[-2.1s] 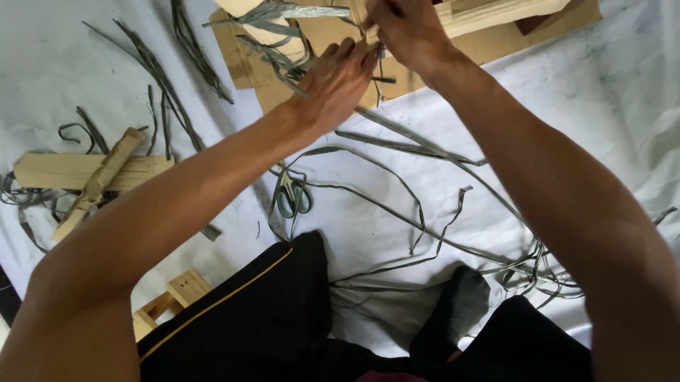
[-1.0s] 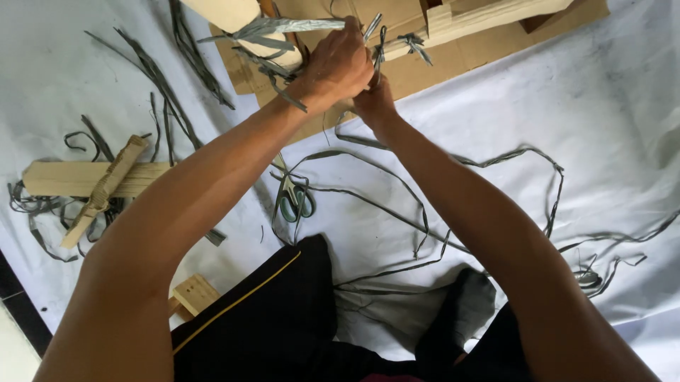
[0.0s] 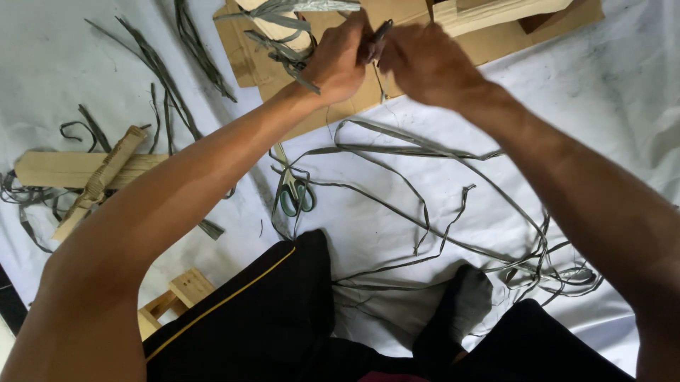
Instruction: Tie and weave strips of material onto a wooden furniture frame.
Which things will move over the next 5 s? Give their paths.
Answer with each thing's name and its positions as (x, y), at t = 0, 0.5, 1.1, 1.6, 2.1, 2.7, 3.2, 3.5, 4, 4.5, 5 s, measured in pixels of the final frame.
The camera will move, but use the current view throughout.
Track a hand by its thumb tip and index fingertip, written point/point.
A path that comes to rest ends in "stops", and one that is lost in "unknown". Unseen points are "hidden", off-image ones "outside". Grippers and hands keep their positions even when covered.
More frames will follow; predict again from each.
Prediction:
short grey raffia strip: (377, 42) (383, 42) (367, 56) (361, 62) (363, 60) (358, 56) (360, 53) (367, 50) (367, 51) (371, 52) (369, 60)
left hand: (364, 51)/(368, 42) (365, 46)/(365, 36) (370, 66)/(363, 64) (367, 91)/(358, 87) (366, 87)/(367, 90) (363, 92)/(363, 101) (351, 45)/(368, 65) (356, 33)/(370, 47) (347, 56)/(358, 34) (368, 69)/(370, 52) (356, 66)/(368, 50)
right hand: (392, 56)/(389, 74) (391, 40)/(375, 35) (364, 49)/(365, 46) (363, 28)/(367, 26) (369, 28)/(371, 14) (353, 29)/(358, 31) (372, 56)/(366, 66) (371, 58)/(370, 63) (373, 43)/(374, 60) (380, 54)/(375, 58) (376, 45)/(378, 48)

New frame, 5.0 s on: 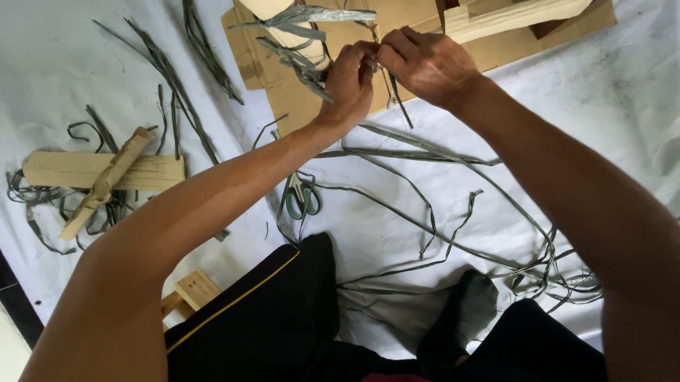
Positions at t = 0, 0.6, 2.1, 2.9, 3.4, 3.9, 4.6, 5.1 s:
short grey raffia strip: (380, 62) (383, 62) (374, 59) (371, 58) (367, 52) (367, 53) (373, 52) (370, 62)
left hand: (367, 67)/(380, 52) (375, 69)/(389, 60) (364, 118)/(365, 117) (364, 100)/(367, 106) (358, 57)/(365, 74) (362, 54)/(365, 44) (365, 69)/(364, 59) (368, 63)/(363, 58)

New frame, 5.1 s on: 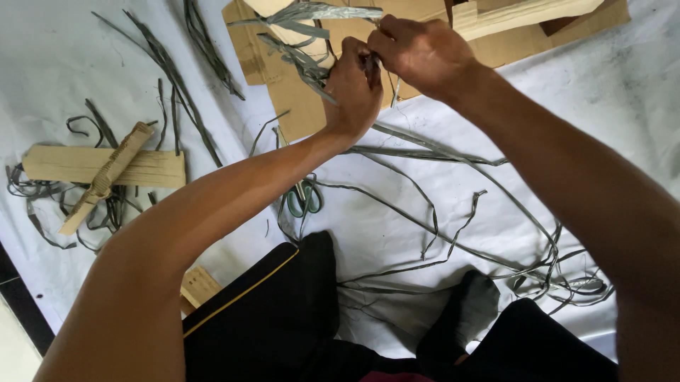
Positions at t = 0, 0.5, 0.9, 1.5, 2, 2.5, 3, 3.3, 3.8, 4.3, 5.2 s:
short grey raffia strip: (373, 59) (380, 60) (374, 54) (372, 54) (399, 31) stops
short grey raffia strip: hidden hidden hidden hidden hidden hidden hidden hidden (622, 300) (604, 303) (568, 109)
long grey raffia strip: (491, 162) (491, 162) (491, 162) (491, 162) (491, 162) (491, 162) (491, 162) (509, 167) (505, 168) (495, 160) (495, 160)
left hand: (371, 60)/(366, 55) (371, 51)/(374, 58) (368, 74)/(366, 70) (369, 86)/(363, 81) (348, 147)/(347, 146) (364, 143)/(368, 139) (352, 144)/(345, 149) (320, 169)/(317, 168) (333, 145)/(334, 134) (329, 145)/(326, 145) (419, 124)/(414, 127)
right hand: (380, 43)/(380, 41) (385, 46)/(389, 48) (386, 27)/(389, 29) (396, 14)/(402, 7) (507, 154)/(502, 143) (468, 207)/(463, 202) (537, 208)/(576, 221) (545, 261)/(576, 278) (565, 191)/(576, 199) (605, 301)/(614, 312) (568, 96)/(566, 90)

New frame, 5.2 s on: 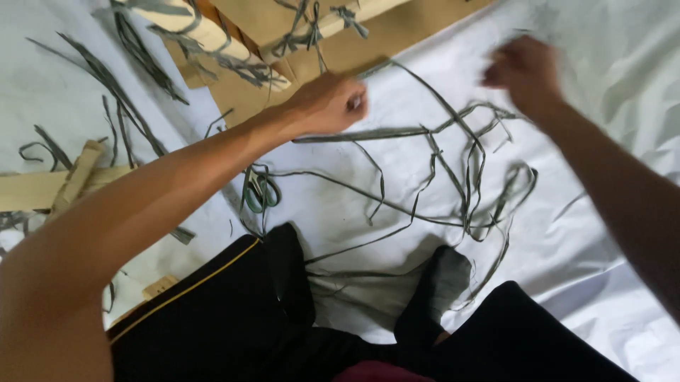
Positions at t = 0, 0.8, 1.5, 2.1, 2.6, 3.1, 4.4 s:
short grey raffia strip: (491, 72) (402, 6) outside outside outside (405, 4) outside
left hand: (357, 108)/(354, 111) outside outside (393, 2)/(388, 10) outside outside outside
right hand: (499, 62)/(497, 57) (409, 20)/(400, 26) (395, 23)/(388, 36) outside outside (388, 27)/(387, 17) (414, 55)/(409, 64)

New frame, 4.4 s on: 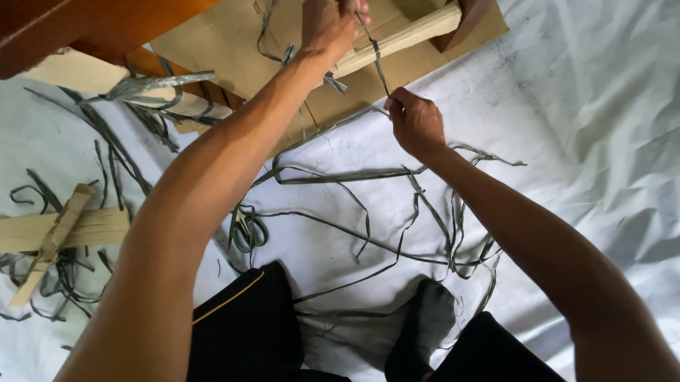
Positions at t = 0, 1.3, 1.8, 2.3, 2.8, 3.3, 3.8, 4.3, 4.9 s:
short grey raffia strip: (376, 51) (381, 41) (383, 48) (381, 38) (380, 48) (383, 49) (381, 46) (379, 39) (382, 35)
left hand: outside/(364, 6) (365, 14)/(380, 9) (381, 26)/(373, 41) (370, 6)/(373, 14) (361, 41)/(358, 51) (387, 69)/(390, 78) (365, 62)/(371, 67) (370, 21)/(365, 20) (365, 48)/(371, 53)
right hand: (395, 101)/(391, 109) (382, 37)/(380, 44) (390, 35)/(396, 23) (394, 40)/(392, 48) (403, 42)/(399, 35) (384, 32)/(387, 34) (390, 26)/(387, 28) (383, 45)/(384, 36) (386, 33)/(389, 36)

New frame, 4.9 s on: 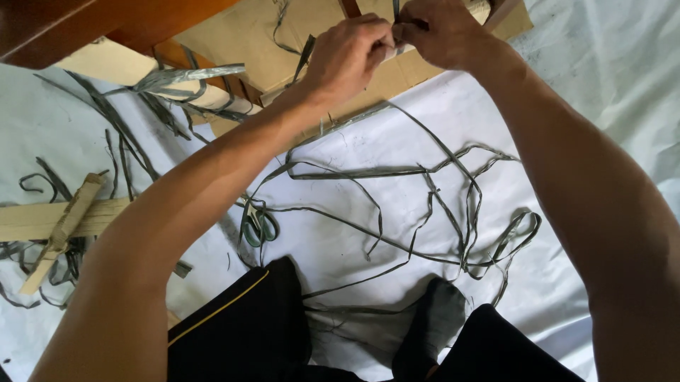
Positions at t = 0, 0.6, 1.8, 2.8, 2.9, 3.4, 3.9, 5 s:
thin bent grey raffia strip: hidden hidden hidden hidden hidden (204, 180) (293, 156) (447, 56)
left hand: (379, 48)/(384, 53) (403, 43)/(404, 7) (397, 36)/(400, 29) (354, 74)/(357, 72) (329, 116)/(331, 118) (222, 178)/(213, 171) (311, 157)/(311, 161) (405, 18)/outside
right hand: (400, 32)/(403, 35) (407, 46)/(406, 37) (410, 30)/(413, 30) (479, 85)/(482, 81) (483, 100)/(490, 98) (479, 117)/(488, 117) (394, 137)/(393, 138) (445, 77)/(431, 85)

